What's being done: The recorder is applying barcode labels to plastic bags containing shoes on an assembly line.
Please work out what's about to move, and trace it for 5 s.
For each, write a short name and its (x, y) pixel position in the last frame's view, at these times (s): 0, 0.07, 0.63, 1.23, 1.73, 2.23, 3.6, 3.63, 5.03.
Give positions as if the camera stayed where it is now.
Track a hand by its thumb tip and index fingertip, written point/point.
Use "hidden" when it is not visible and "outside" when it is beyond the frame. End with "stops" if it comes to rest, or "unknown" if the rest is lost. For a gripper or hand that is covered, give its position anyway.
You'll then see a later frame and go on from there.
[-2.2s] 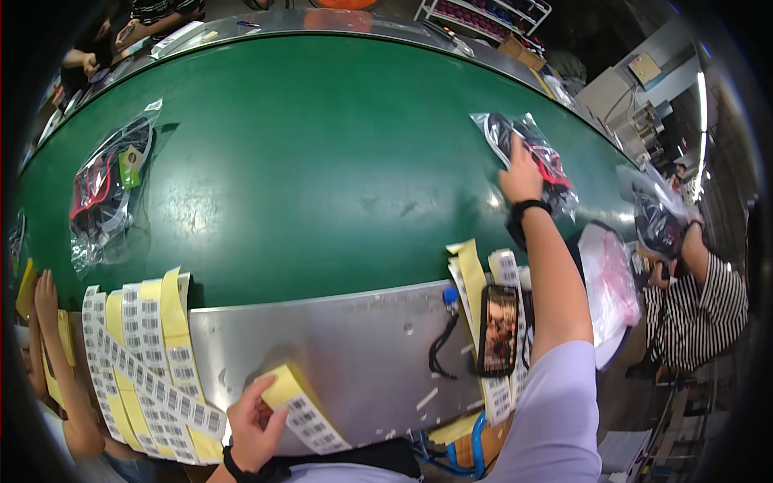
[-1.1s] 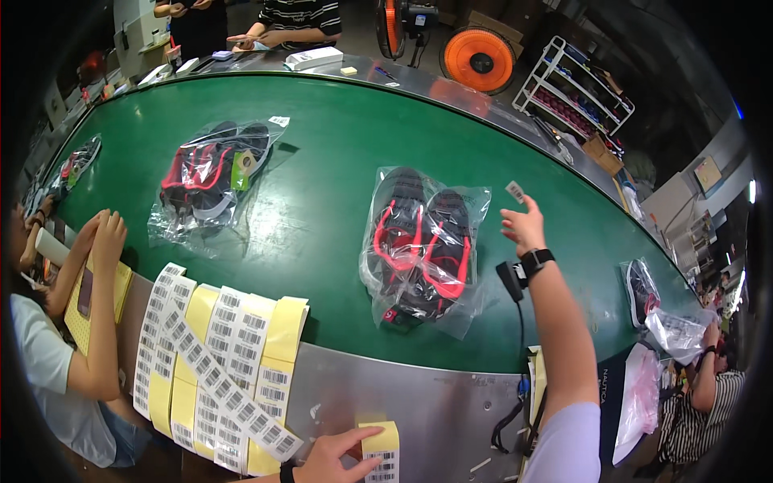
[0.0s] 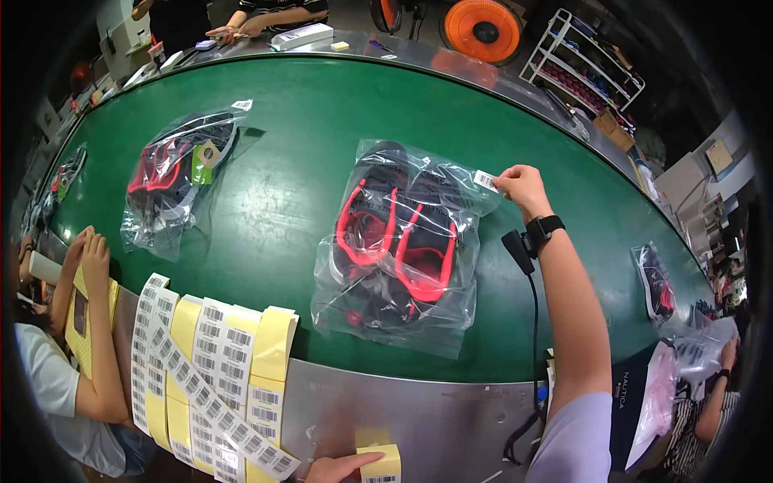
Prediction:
bagged pair of black and red shoes: (397, 242) (392, 242) (251, 198) stops
bagged pair of black and red shoes: (653, 281) (653, 281) (653, 281) (653, 281) (653, 281) (653, 281) (646, 286) (645, 283) (401, 245)
short yellow strip of barcode labels: (380, 469) (380, 469) (380, 478) (358, 471) outside outside (341, 442) (342, 443) (381, 455)
white barcode sticker: (486, 181) (485, 182) (476, 172) (460, 156) stops
left hand: outside/(376, 456) outside/(377, 456) (377, 482)/(377, 452) (338, 451)/(332, 422) (370, 465)/(375, 452) (370, 468)/(375, 456) (336, 470)/(334, 442) (339, 471)/(336, 443) (377, 465)/(378, 434)
right hand: (492, 181)/(498, 183) (491, 183)/(496, 184) (452, 204)/(441, 193) (371, 438)/(372, 433) (402, 468)/(404, 464) (399, 474)/(404, 473) (647, 299)/(656, 273) (648, 297)/(656, 270) (491, 203)/(514, 178)

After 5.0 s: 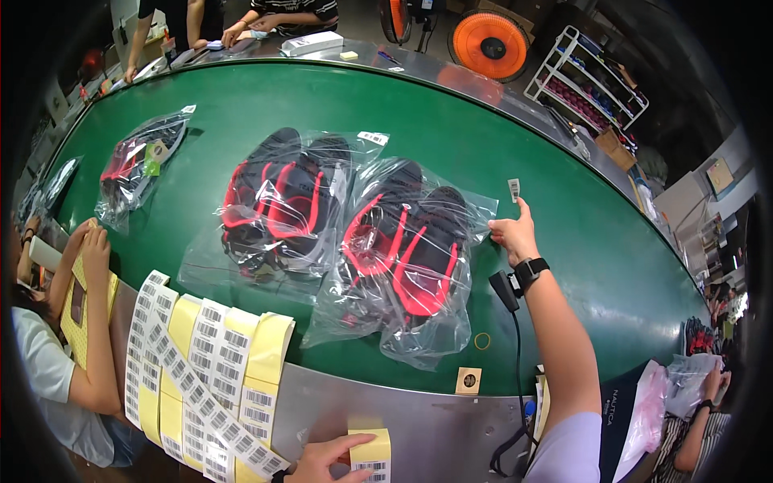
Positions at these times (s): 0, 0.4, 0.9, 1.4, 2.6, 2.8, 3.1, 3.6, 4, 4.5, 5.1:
bagged pair of black and red shoes: (402, 256) (393, 251) (377, 255) (365, 251) (342, 235) (352, 208) (348, 226) stops
short yellow strip of barcode labels: (371, 459) (369, 452) (367, 443) (369, 441) (374, 469) (375, 467) (374, 468) (362, 462) stops
white barcode sticker: (515, 190) (486, 197) (473, 194) (458, 189) (428, 171) stops
small brown cardboard tag: (469, 380) (469, 380) (469, 380) (469, 380) (469, 380) (469, 380) (469, 380) (375, 347) (630, 307) hidden hidden
left hand: (366, 469)/(369, 438) (364, 467)/(367, 437) (365, 473)/(366, 442) (365, 474)/(367, 443) (376, 459)/(380, 430) (377, 448)/(383, 422) (376, 446)/(383, 422) (358, 436)/(363, 412) (353, 434)/(361, 411) (346, 423)/(354, 404) (339, 439)/(342, 418)
right hand: (493, 220)/(517, 197) (491, 195)/(493, 198) (479, 194)/(480, 197) (464, 187)/(466, 187) (292, 323)/(282, 309) (315, 273)/(315, 237) (408, 341)/(411, 323) (387, 345)/(389, 328) (641, 346)/(643, 335) (545, 432)/(534, 413) (358, 450)/(355, 446)

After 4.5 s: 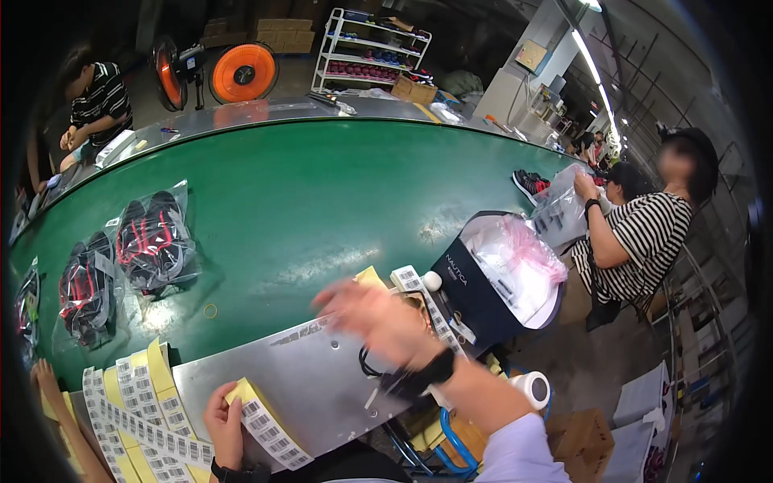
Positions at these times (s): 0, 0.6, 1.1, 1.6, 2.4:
left hand: (238, 402)/(235, 385) (231, 409)/(224, 392) (242, 412)/(234, 393) (251, 412)/(245, 397) (248, 413)/(244, 399)
right hand: (340, 311)/(325, 303) (253, 414)/(253, 415) (263, 412)/(260, 407) (420, 368)/(427, 355) (434, 360)/(444, 344)

